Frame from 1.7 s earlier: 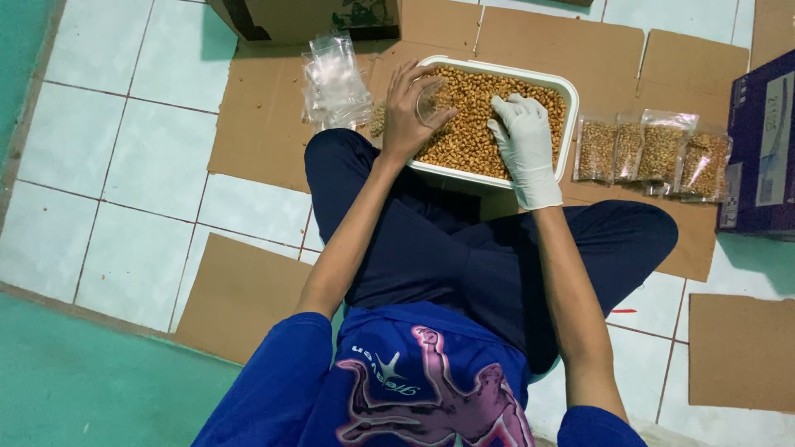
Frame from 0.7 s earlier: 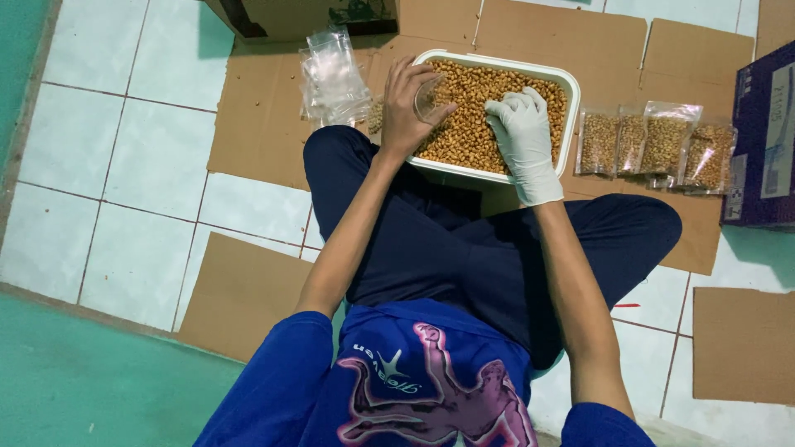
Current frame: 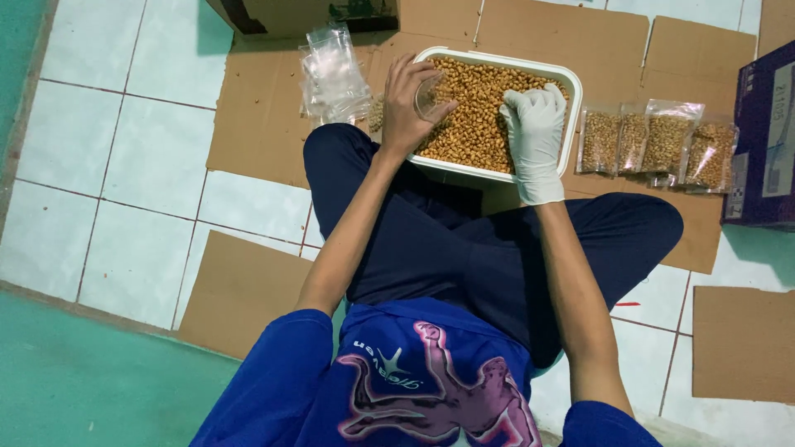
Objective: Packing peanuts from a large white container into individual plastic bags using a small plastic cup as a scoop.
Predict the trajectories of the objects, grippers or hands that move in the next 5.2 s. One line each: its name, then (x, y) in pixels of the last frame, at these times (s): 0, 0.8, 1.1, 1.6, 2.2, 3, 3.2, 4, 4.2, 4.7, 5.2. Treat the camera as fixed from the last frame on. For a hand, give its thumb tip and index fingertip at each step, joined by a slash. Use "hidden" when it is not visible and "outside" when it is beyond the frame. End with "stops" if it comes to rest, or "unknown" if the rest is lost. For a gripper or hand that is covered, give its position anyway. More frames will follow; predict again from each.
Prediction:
left hand: (457, 104)/(440, 74) (458, 105)/(441, 75) (458, 104)/(441, 76) (457, 104)/(441, 76) (454, 103)/(439, 74) (455, 106)/(439, 75) (456, 103)/(439, 74) (453, 100)/(437, 73) (445, 103)/(439, 73) (445, 91)/(430, 69) (444, 92)/(431, 71)
right hand: (507, 103)/(508, 99) (498, 113)/(501, 116) (505, 108)/(505, 107) (480, 87)/(481, 84) (445, 76)/(446, 69) (447, 73)/(439, 58) (445, 65)/(437, 53) (437, 62)/(434, 42) (460, 69)/(449, 41) (445, 106)/(443, 59) (454, 112)/(457, 112)

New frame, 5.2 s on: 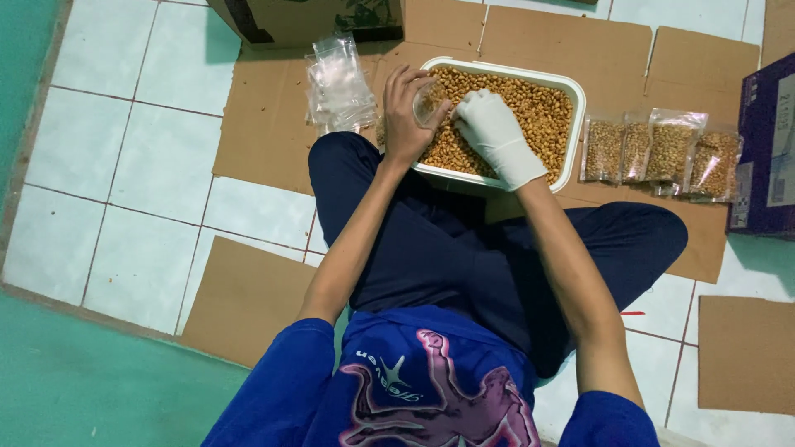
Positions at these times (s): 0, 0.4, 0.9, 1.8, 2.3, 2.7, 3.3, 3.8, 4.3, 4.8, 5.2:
right hand: (458, 120)/(461, 119) (518, 106)/(514, 93) (523, 108)/(533, 85) (478, 125)/(475, 93) (502, 124)/(519, 86) (504, 126)/(511, 98) (506, 109)/(508, 94) (516, 107)/(518, 92) (521, 103)/(516, 97) (522, 102)/(518, 89) (522, 110)/(512, 85)

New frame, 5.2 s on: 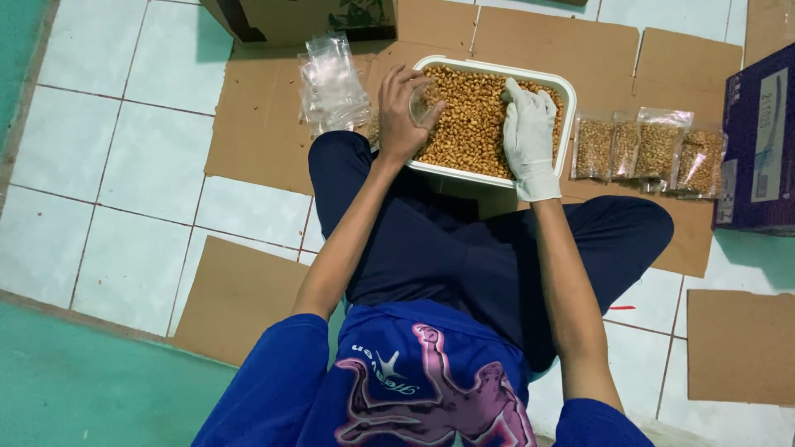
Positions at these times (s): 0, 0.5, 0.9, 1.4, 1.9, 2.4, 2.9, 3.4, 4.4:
right hand: (514, 108)/(505, 83) (492, 117)/(487, 105) (496, 109)/(496, 99) (506, 102)/(503, 95) (508, 100)/(505, 95) (499, 99)/(501, 88) (448, 89)/(444, 70) (440, 87)/(435, 70) (446, 83)/(436, 67)

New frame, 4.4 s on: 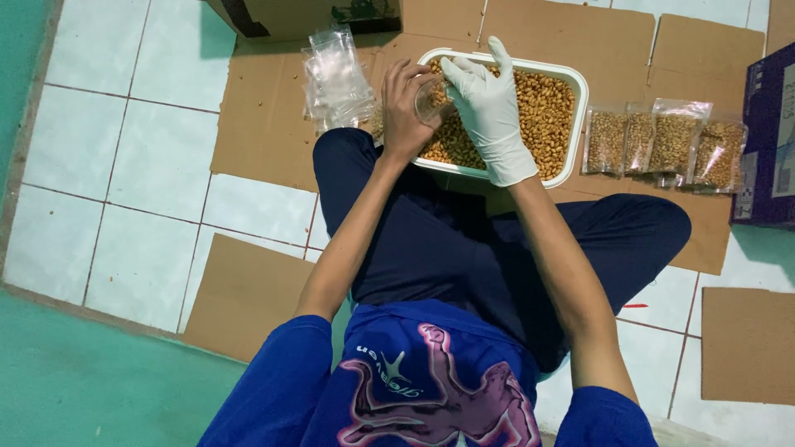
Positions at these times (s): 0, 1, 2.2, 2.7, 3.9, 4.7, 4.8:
right hand: (452, 78)/(441, 61) (456, 80)/(438, 57) (433, 79)/(439, 39) (474, 117)/(473, 93) (499, 115)/(502, 88) (501, 113)/(499, 94) (500, 115)/(498, 94)

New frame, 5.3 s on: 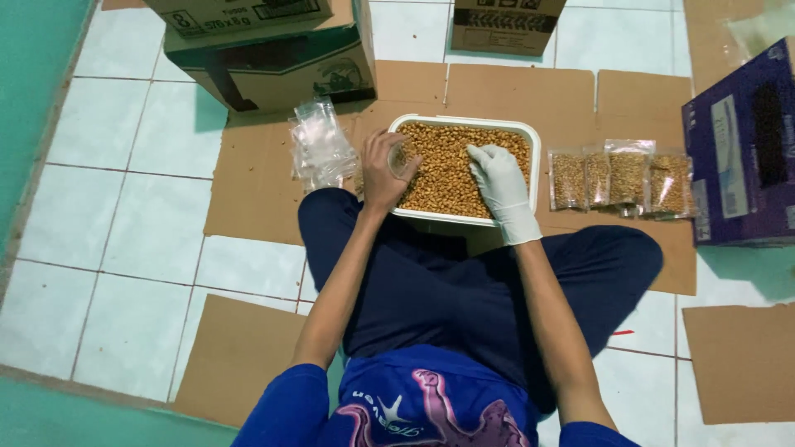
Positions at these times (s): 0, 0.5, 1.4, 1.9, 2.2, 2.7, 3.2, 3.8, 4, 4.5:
right hand: (472, 165)/(468, 148) (472, 160)/(470, 155) (464, 161)/(459, 145) (461, 168)/(458, 159) (465, 165)/(464, 153) (473, 159)/(474, 144) (460, 156)/(462, 142) (423, 143)/(422, 127) (413, 139)/(408, 127) (410, 137)/(403, 127)

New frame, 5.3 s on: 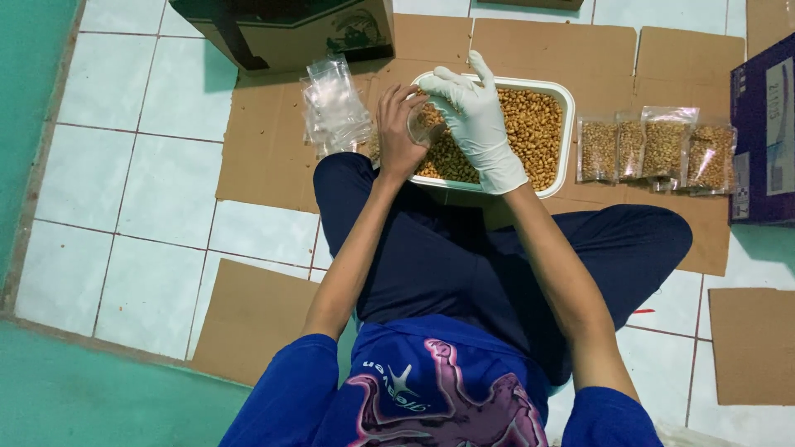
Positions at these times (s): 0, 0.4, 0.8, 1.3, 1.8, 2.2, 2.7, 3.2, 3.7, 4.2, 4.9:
right hand: (432, 94)/(425, 79) (430, 95)/(422, 80) (430, 98)/(425, 80) (440, 98)/(425, 80) (440, 130)/(433, 103) (482, 118)/(473, 111) (484, 121)/(497, 93) (440, 134)/(434, 100) (485, 140)/(492, 102) (483, 128)/(492, 95) (462, 135)/(454, 113)

